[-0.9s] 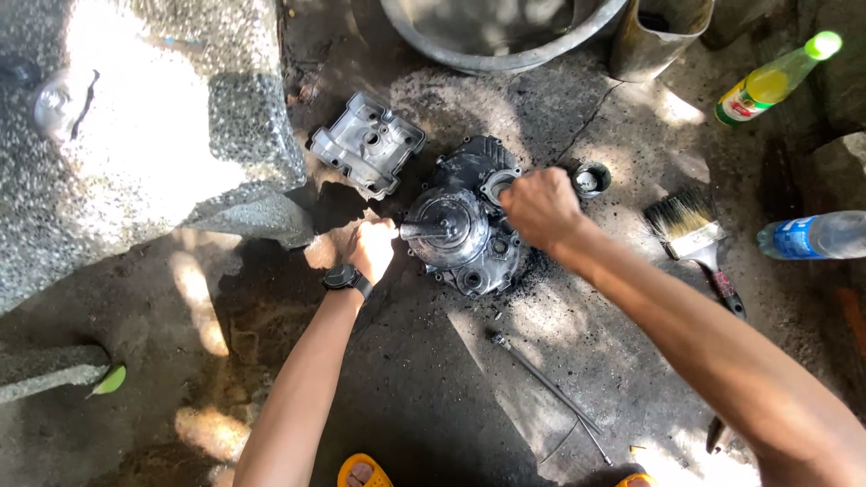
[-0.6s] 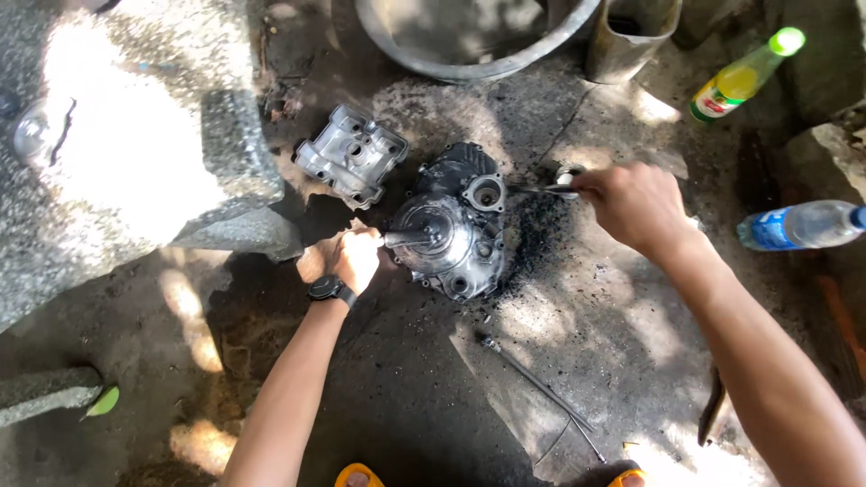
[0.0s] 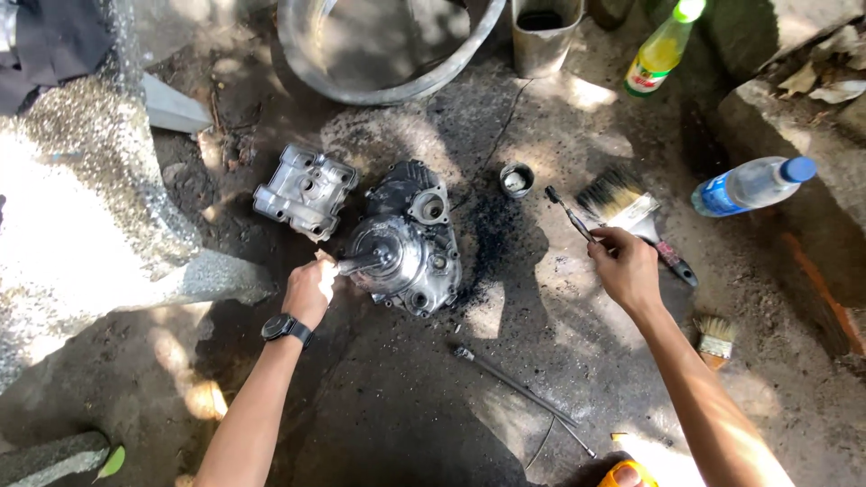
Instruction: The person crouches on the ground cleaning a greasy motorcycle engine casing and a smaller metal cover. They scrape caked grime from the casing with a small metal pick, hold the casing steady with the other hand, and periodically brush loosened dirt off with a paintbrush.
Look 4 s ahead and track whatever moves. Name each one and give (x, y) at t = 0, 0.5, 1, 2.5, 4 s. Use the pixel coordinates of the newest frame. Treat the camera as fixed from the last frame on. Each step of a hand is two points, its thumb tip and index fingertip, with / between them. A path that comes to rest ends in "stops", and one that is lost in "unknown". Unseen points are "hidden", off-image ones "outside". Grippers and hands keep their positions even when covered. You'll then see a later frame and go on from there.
small toothbrush-style scrubbing brush: (572, 218) (539, 186) (534, 178) (432, 288) (448, 272)
right hand: (590, 245)/(593, 233) (558, 195)/(553, 195) (556, 186)/(552, 189) (437, 314)/(434, 306) (458, 287)/(447, 277)

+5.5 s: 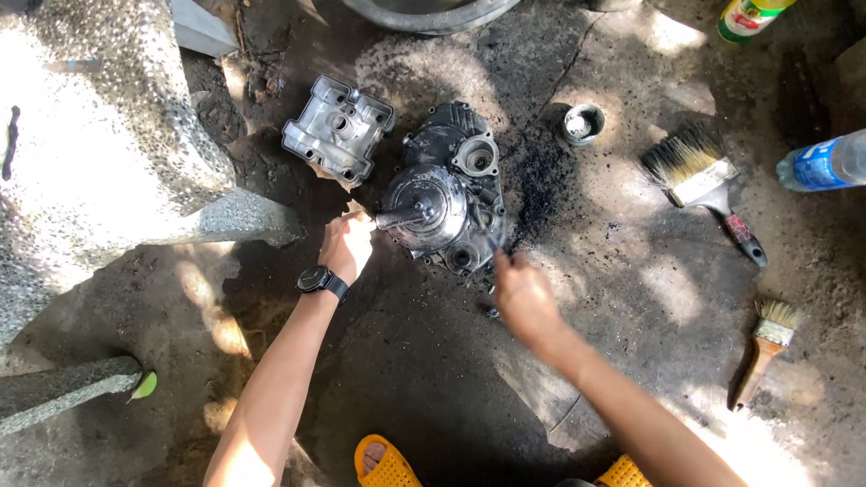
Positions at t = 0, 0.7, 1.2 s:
small toothbrush-style scrubbing brush: (495, 246) (479, 258) (564, 286)
right hand: (514, 274)/(500, 251) (492, 297)/(490, 275) (577, 323)/(579, 305)

